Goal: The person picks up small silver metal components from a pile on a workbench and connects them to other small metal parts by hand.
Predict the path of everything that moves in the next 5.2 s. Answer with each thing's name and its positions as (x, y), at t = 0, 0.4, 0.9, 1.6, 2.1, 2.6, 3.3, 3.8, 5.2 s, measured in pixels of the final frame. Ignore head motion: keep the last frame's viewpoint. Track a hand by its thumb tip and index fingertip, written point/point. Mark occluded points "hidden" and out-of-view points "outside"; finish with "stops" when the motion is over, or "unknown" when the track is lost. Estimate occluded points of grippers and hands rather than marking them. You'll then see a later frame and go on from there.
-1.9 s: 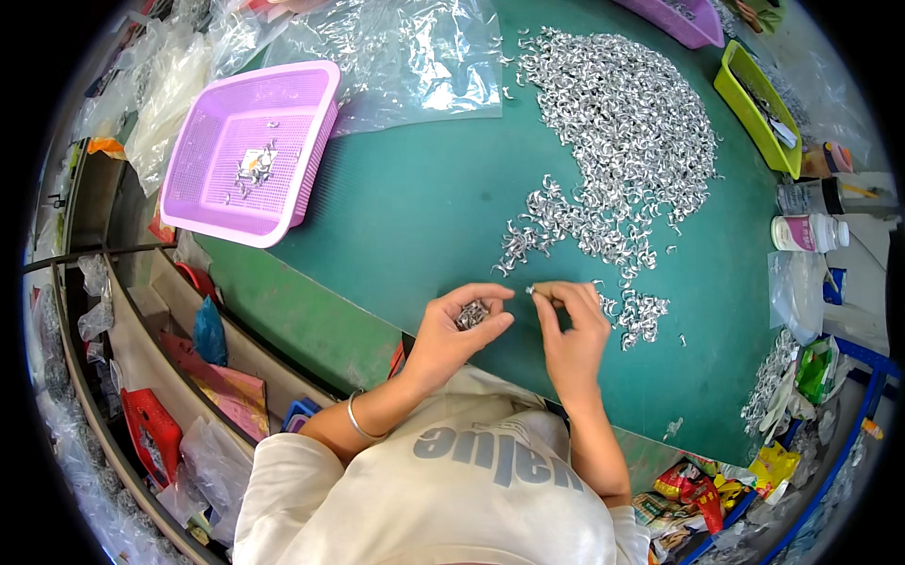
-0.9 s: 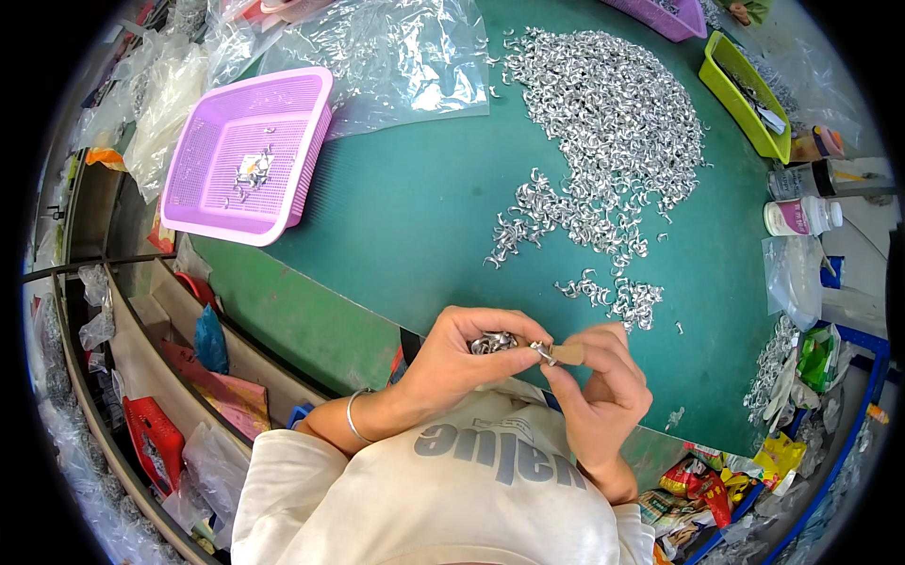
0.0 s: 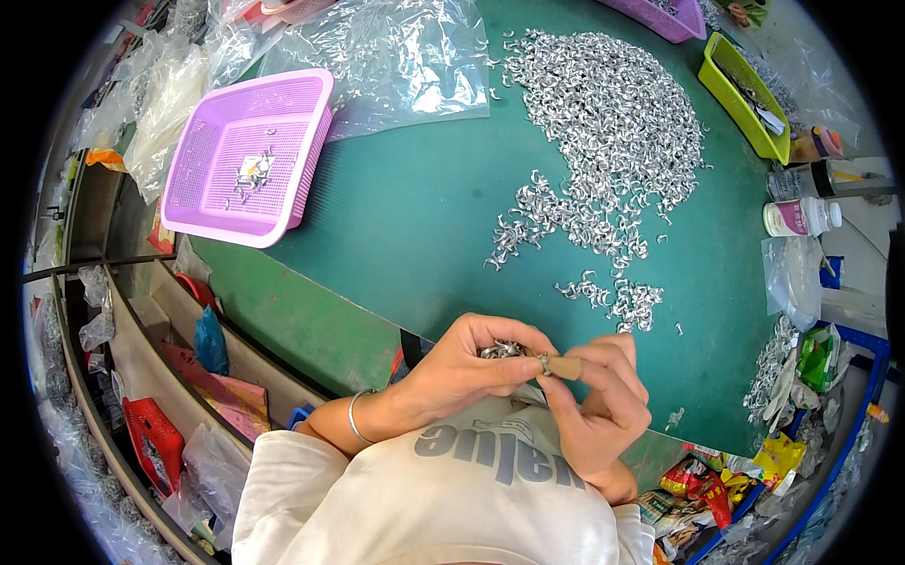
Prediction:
handful of small silver metal parts: (502, 350) (493, 354) (490, 361) (434, 308) (449, 306) (467, 329) (471, 349) (471, 355) (452, 328)
small curved silver metal part: hidden hidden hidden (497, 264) (510, 298) (532, 338) (537, 349) (537, 352) hidden
left hand: (537, 362)/(555, 355) (538, 371)/(543, 358) (538, 386)/(540, 367) (461, 289)/(474, 295) (490, 308)/(494, 289) (516, 338)/(518, 325) (522, 364)/(519, 352) (525, 367)/(524, 353) (472, 281)/(484, 303)
right hand: (538, 376)/(554, 360) (547, 370)/(562, 355) (547, 372)/(552, 356) (514, 271)/(515, 258) (515, 298)/(516, 288) (525, 351)/(529, 326) (532, 359)/(533, 333) (533, 360)/(529, 337) (553, 283)/(556, 266)

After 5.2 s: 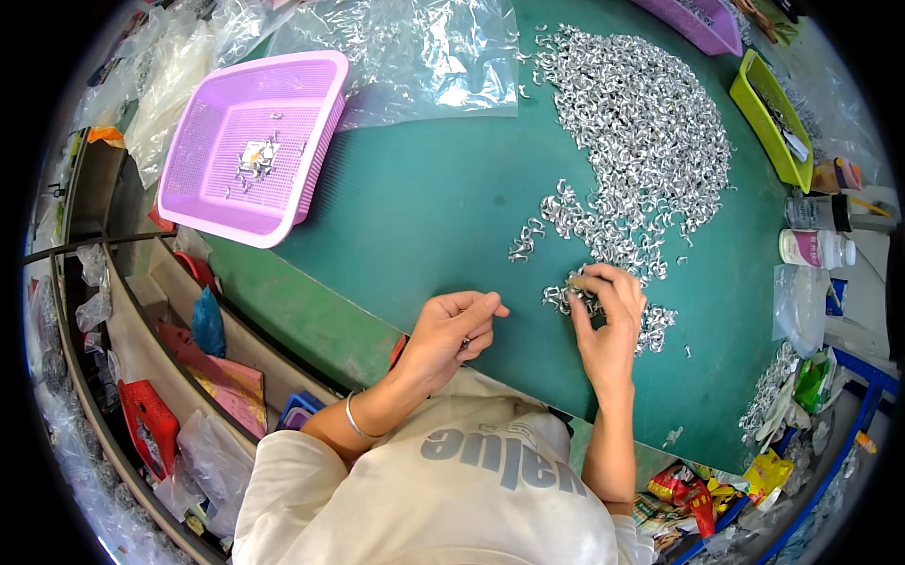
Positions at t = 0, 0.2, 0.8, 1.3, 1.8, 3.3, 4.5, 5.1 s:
handful of small silver metal parts: (465, 340) (475, 346) (471, 312) (475, 303) (503, 310) hidden (616, 371) (617, 388)
left hand: (490, 293)/(500, 316) (502, 299)/(514, 316) (500, 291)/(514, 293) (512, 293)/(520, 296) (533, 301)/(539, 294) (623, 345)/(635, 326) (651, 387)/(657, 374) (653, 406)/(663, 392)
right hand: (571, 298)/(576, 282) (553, 255)/(556, 224) (594, 286)/(601, 272) (573, 275)/(578, 263) (568, 275)/(574, 263) (731, 359)/(736, 353) (657, 393)/(672, 382) (666, 400)/(662, 387)

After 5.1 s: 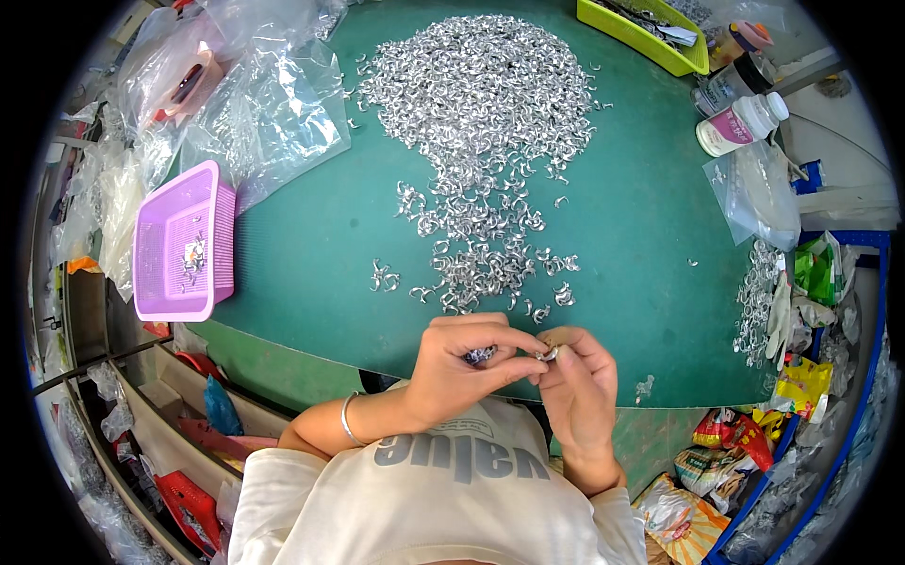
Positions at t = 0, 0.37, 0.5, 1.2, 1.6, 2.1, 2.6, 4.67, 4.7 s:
handful of small silver metal parts: (479, 355) (470, 348) (462, 343) hidden hidden (435, 291) (434, 316) (266, 281) (238, 278)
small curved silver metal part: hidden hidden hidden hidden hidden (512, 216) (493, 309) (307, 247) (272, 241)
left hand: (537, 363)/(542, 345) (485, 320)/(488, 339) (473, 311)/(474, 334) (450, 268)/(468, 276) (450, 276)/(470, 278) (467, 283)/(477, 279) (476, 316)/(481, 303) (293, 245)/(301, 242) (260, 242)/(267, 237)
right hand: (558, 353)/(548, 340) (565, 301)/(593, 270) (525, 304)/(553, 255) (489, 288)/(478, 239) (547, 249)/(547, 236) (519, 224)/(517, 210) (497, 321)/(499, 300) (487, 282)/(490, 253) (479, 285)/(481, 252)

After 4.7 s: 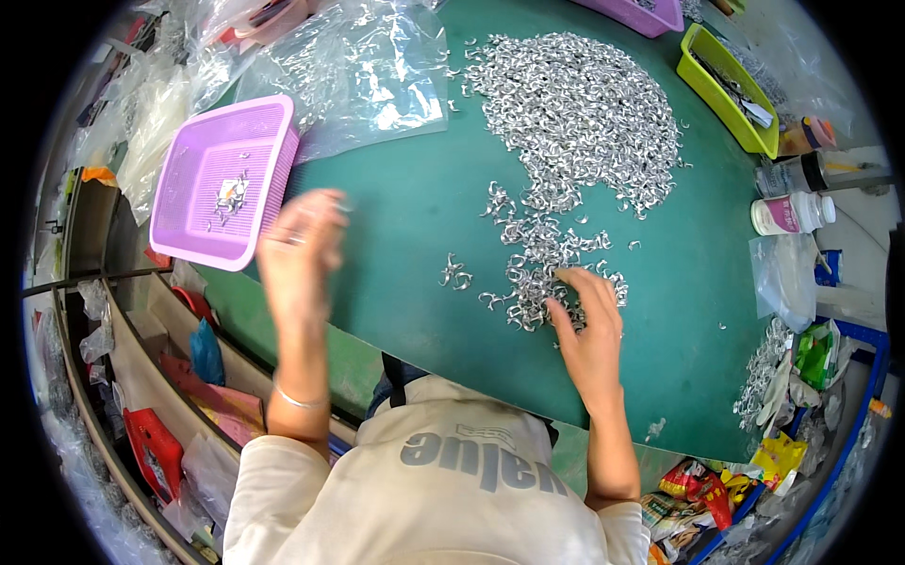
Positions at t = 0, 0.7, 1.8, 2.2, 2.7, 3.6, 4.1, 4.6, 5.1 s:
handful of small silver metal parts: (293, 239) (355, 294) (464, 346) (457, 344) (446, 329) (453, 375) (449, 364) stops
small curved silver metal part: hidden hidden (517, 345) (500, 358) hidden hidden hidden hidden hidden
small curved silver metal part: hidden (500, 291) (500, 291) (500, 291) (506, 317) (503, 368) (496, 366) stops
left hand: (331, 205)/(337, 201) (345, 250)/(375, 282) (508, 350)/(516, 337) (487, 346)/(499, 343) (478, 332)/(485, 326) (495, 380)/(502, 363) stops
right hand: (547, 306)/(559, 275) (560, 299)/(561, 283) (521, 357)/(540, 332) (528, 350)/(536, 325) (520, 327)/(519, 315) (509, 379)/(521, 361) (501, 379)/(513, 362) (518, 362)/(505, 355) (517, 358)/(496, 364)

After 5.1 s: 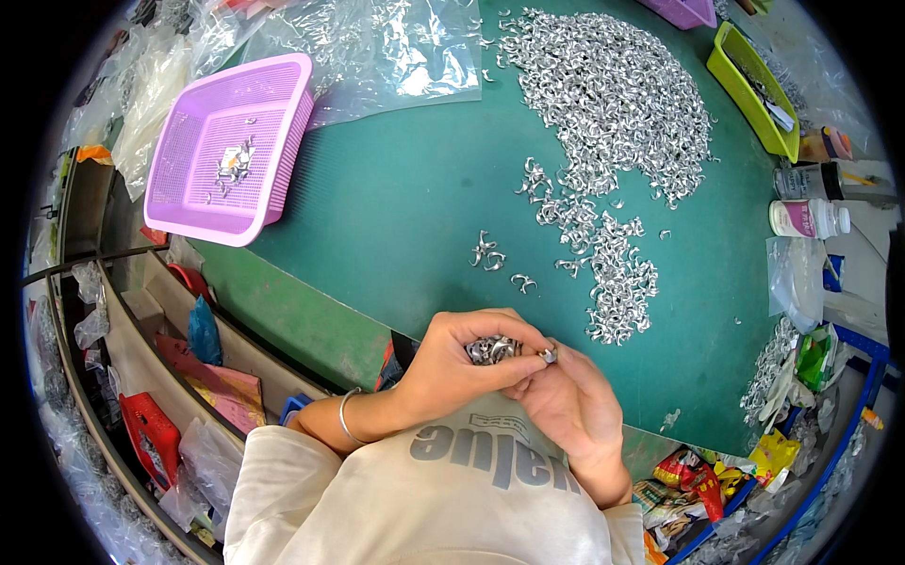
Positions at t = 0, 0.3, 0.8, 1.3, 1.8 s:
handful of small silver metal parts: (492, 350) (490, 353) (490, 361) (468, 338) (487, 336)
small curved silver metal part: (527, 285) (527, 285) (527, 285) (529, 287) (542, 337)
left hand: (535, 364)/(544, 349) (534, 368)/(543, 354) (533, 376)/(547, 360) (489, 309)/(495, 322) (530, 344)/(537, 329)
right hand: (559, 345)/(538, 351) (557, 356)/(543, 348) (542, 371)/(558, 364) (542, 294)/(546, 280) (545, 347)/(554, 337)

